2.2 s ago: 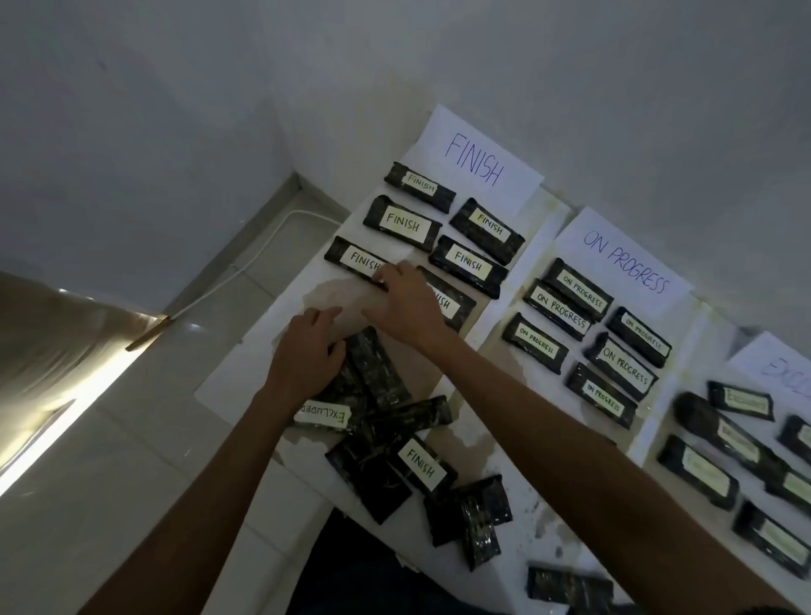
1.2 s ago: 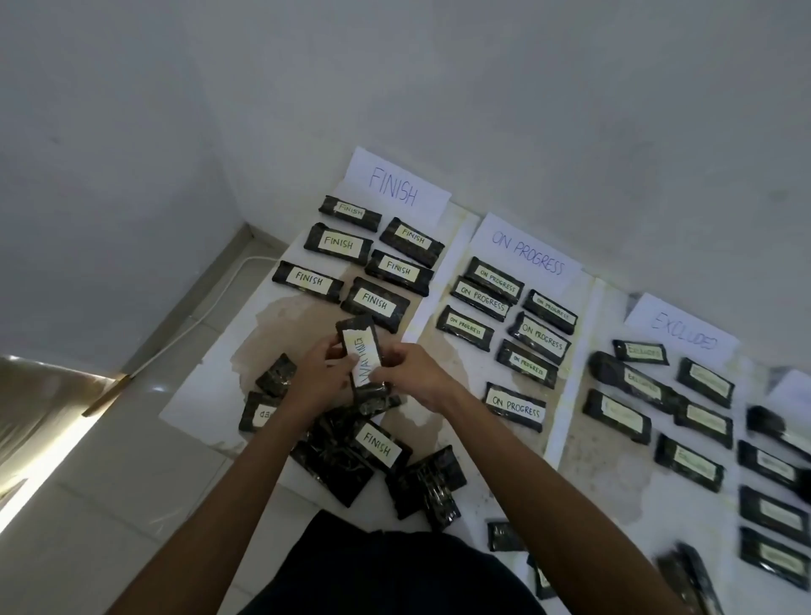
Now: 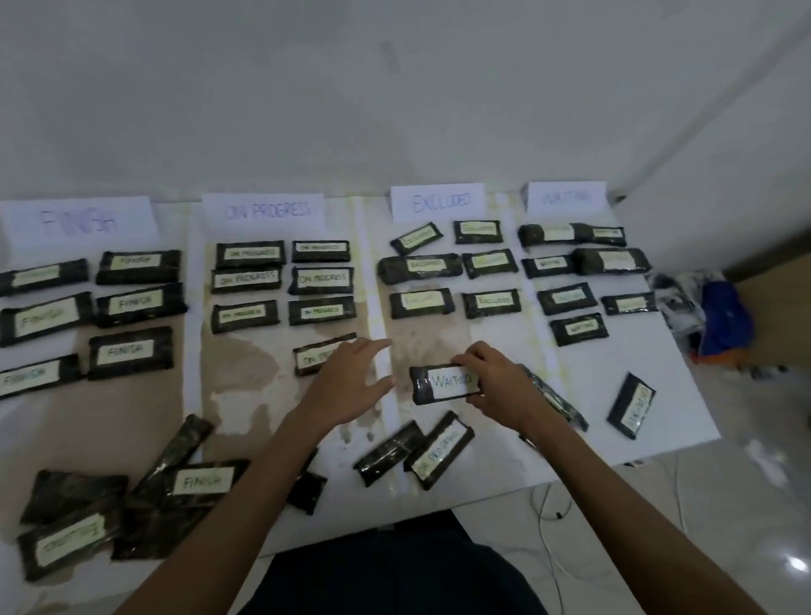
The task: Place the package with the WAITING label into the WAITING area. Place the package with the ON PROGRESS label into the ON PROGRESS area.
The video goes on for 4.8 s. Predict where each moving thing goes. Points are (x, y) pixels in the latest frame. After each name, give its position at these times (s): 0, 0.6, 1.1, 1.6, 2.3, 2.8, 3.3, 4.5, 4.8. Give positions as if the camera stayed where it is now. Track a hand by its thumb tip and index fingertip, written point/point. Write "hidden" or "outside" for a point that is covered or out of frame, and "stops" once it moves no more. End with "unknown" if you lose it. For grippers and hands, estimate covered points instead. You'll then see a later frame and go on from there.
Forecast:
black package with WAITING label: (446, 382) (592, 363) (638, 335) stops
black package with ON PROGRESS label: (632, 404) (632, 404) (632, 404) (637, 404) (608, 375) (548, 371) (428, 364) (234, 361) (239, 360)
left hand: (396, 375)/(390, 336) (532, 364)/(536, 341) (596, 369)/(595, 349) (594, 394)/(594, 378) (581, 373)/(578, 358) (532, 363)/(520, 350) (395, 373)/(378, 359) (199, 399)/(188, 368) (202, 407)/(197, 378)
right hand: (471, 400)/(456, 361) (619, 385)/(605, 351) (664, 347)/(654, 321) (642, 377)/(656, 354) (605, 399)/(620, 354) (548, 397)/(546, 362) (429, 389)/(430, 327) (243, 382)/(233, 327) (248, 381)/(240, 332)

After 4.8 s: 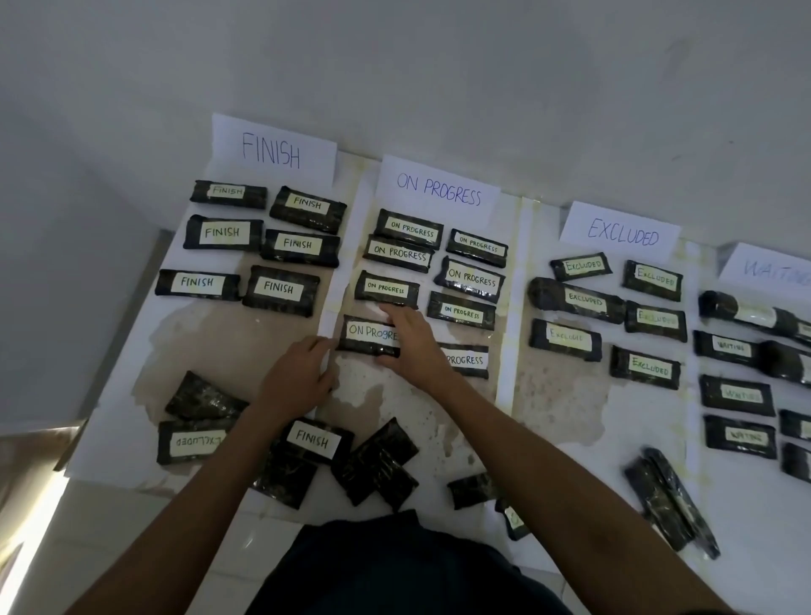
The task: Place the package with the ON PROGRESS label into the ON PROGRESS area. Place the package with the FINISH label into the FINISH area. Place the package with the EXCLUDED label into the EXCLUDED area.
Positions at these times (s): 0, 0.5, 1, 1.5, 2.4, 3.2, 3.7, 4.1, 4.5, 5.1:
black package with FINISH label: (389, 481) (389, 468) (414, 424) (398, 446) (315, 359) (271, 338) stops
black package with EXCLUDED label: (294, 405) (294, 405) (294, 405) (294, 405) (294, 405) (298, 405) (305, 408) (311, 395) (339, 441) (470, 426)
left hand: (331, 369)/(332, 339) (346, 426)/(356, 402) (388, 434)/(397, 423) (394, 430)/(404, 415) (297, 376)/(282, 351) (307, 403)/(297, 393) (303, 415)/(301, 414) (288, 403)/(283, 359) (348, 426)/(337, 372) (463, 405)/(461, 374)
right hand: (375, 359)/(382, 308) (372, 495)/(380, 439) (406, 452)/(407, 420) (413, 468)/(419, 415) (329, 389)/(328, 351) (309, 360)/(303, 335) (327, 431)/(325, 404) (332, 425)/(334, 397) (353, 441)/(363, 377) (502, 434)/(489, 412)

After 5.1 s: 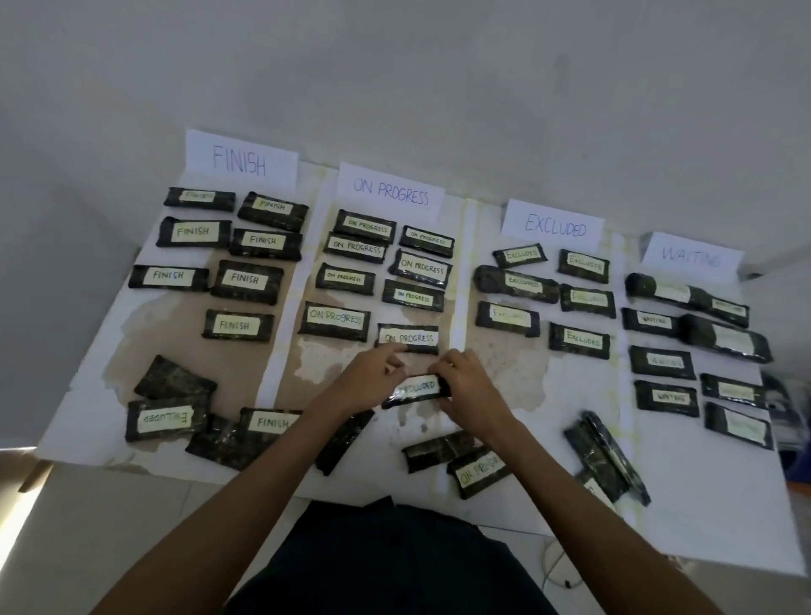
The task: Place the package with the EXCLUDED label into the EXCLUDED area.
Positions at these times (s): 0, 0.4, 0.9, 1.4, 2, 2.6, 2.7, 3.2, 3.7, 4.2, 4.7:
black package with EXCLUDED label: (416, 388) (505, 347) stops
thin black package with EXCLUDED label: (617, 457) (612, 453) (606, 449) (600, 445) (610, 410) (614, 399) (609, 392) (578, 371) stops
black package with EXCLUDED label: (596, 460) (596, 460) (596, 460) (596, 460) (596, 460) (596, 460) (596, 460) (596, 460) (577, 457) (603, 429) (605, 443)
left hand: (408, 367)/(408, 344) (478, 368)/(479, 337) (497, 400)/(505, 366) (512, 427)/(514, 401) (581, 437)/(582, 410) (603, 435)/(603, 409) (599, 426)/(596, 399) (518, 403)/(521, 379) (519, 413)/(522, 389) (559, 426)/(562, 407) (571, 405)/(566, 395)
right hand: (447, 397)/(435, 377) (524, 362)/(524, 344) (542, 379)/(544, 344) (578, 450)/(592, 407) (625, 403)/(631, 377) (598, 402)/(603, 397) (603, 397)/(601, 381) (584, 376)/(568, 361) (546, 448)/(559, 408) (604, 414)/(610, 394) (582, 424)/(575, 408)

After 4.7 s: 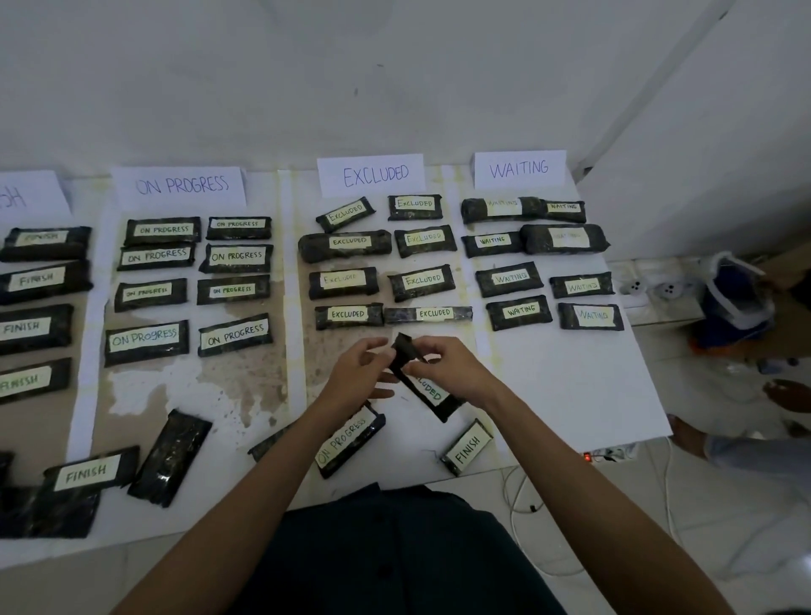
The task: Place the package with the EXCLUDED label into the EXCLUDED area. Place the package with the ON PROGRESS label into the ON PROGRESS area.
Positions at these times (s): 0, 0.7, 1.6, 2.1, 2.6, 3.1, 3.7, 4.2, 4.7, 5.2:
black package with EXCLUDED label: (426, 378) (431, 347) stops
black package with ON PROGRESS label: (346, 437) (346, 437) (343, 441) (300, 386) (241, 371) stops
narrow black package with ON PROGRESS label: (279, 441) (279, 441) (279, 441) (279, 441) (279, 441) (283, 448) (230, 404) (210, 404) (149, 380) (148, 382)
left hand: (389, 351)/(390, 342) (379, 360)/(381, 352) (306, 432)/(318, 409) (250, 412)/(245, 386) (182, 420)/(175, 382) (198, 440)/(210, 406) (207, 416)/(215, 387) (181, 418)/(197, 384) (108, 384)/(122, 363) (106, 413)/(122, 378)
right hand: (405, 367)/(400, 352) (446, 358)/(431, 335) (365, 436)/(336, 417) (319, 405)/(305, 366) (252, 390)/(238, 352) (313, 451)/(288, 431) (240, 409)/(218, 392) (207, 408)/(232, 374) (174, 380)/(158, 361) (152, 417)/(129, 393)

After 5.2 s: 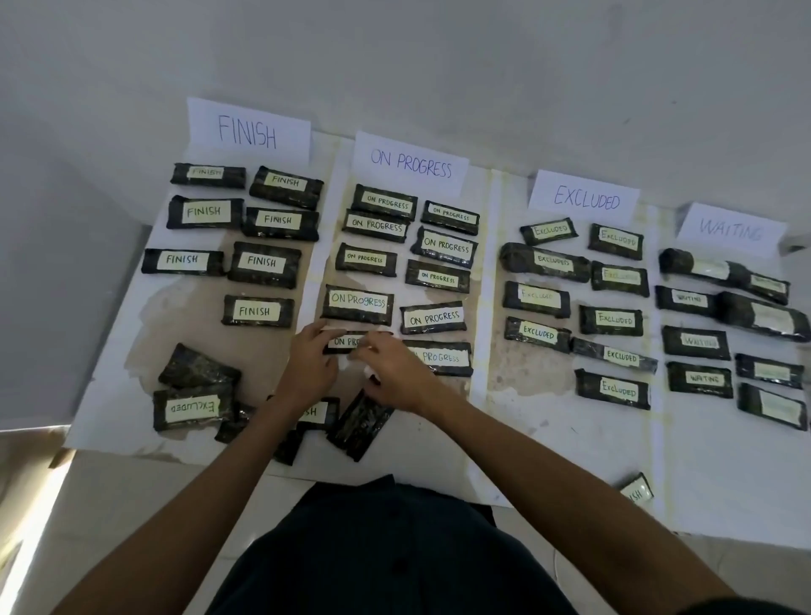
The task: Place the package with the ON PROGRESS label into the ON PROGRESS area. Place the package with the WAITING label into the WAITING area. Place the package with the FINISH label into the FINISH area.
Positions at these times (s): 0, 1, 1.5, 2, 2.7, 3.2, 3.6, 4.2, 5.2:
wide black package with WAITING label: (362, 421) (383, 391) (409, 380) (537, 388) (691, 420) (713, 418) stops
small black package with FINISH label: (632, 492) (632, 492) (632, 492) (632, 492) (632, 492) (632, 492) (632, 492) (646, 472) (445, 382)
left hand: (325, 362)/(340, 334) (363, 397)/(350, 368) (424, 407)/(407, 350) (527, 415)/(528, 358) (684, 440)/(683, 397) (703, 434)/(712, 399) (699, 453)/(697, 423) (638, 494)/(637, 457) (428, 399)/(447, 356)
right hand: (367, 380)/(353, 352) (409, 403)/(401, 391) (401, 432)/(404, 409) (550, 428)/(550, 408) (686, 484)/(680, 463) (688, 473)/(691, 448) (690, 481)/(689, 457) (673, 490)/(666, 462) (481, 391)/(478, 360)

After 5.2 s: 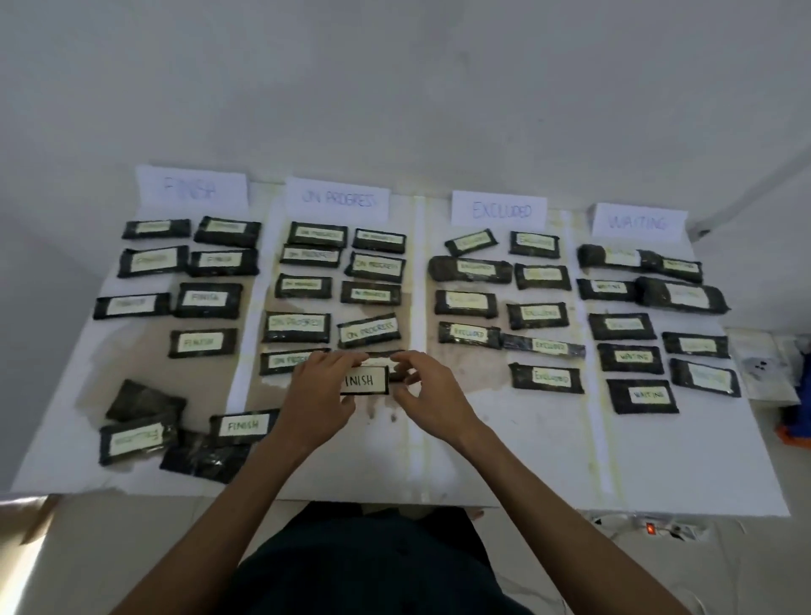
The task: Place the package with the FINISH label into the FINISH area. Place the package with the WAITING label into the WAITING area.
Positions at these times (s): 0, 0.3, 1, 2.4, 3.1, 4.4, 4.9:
small black package with FINISH label: (361, 379) (262, 376) (119, 345) (127, 345) (127, 345) (127, 345) hidden
black package with FINISH label: (245, 425) (245, 425) (245, 425) (194, 380) stops
black package with WAITING label: (146, 403) (146, 403) (146, 403) (146, 403) (118, 393) (383, 403) (552, 418)
left hand: (349, 398)/(363, 356) (248, 396)/(260, 358) (110, 362)/(119, 337) (148, 464)/(147, 430) (110, 459)/(89, 428) (343, 411)/(327, 372) (506, 409)/(504, 372)
right hand: (396, 383)/(392, 356) (302, 383)/(293, 359) (205, 395)/(196, 382) (197, 388)/(193, 364) (105, 402)/(117, 399) (391, 427)/(374, 378) (571, 439)/(550, 396)

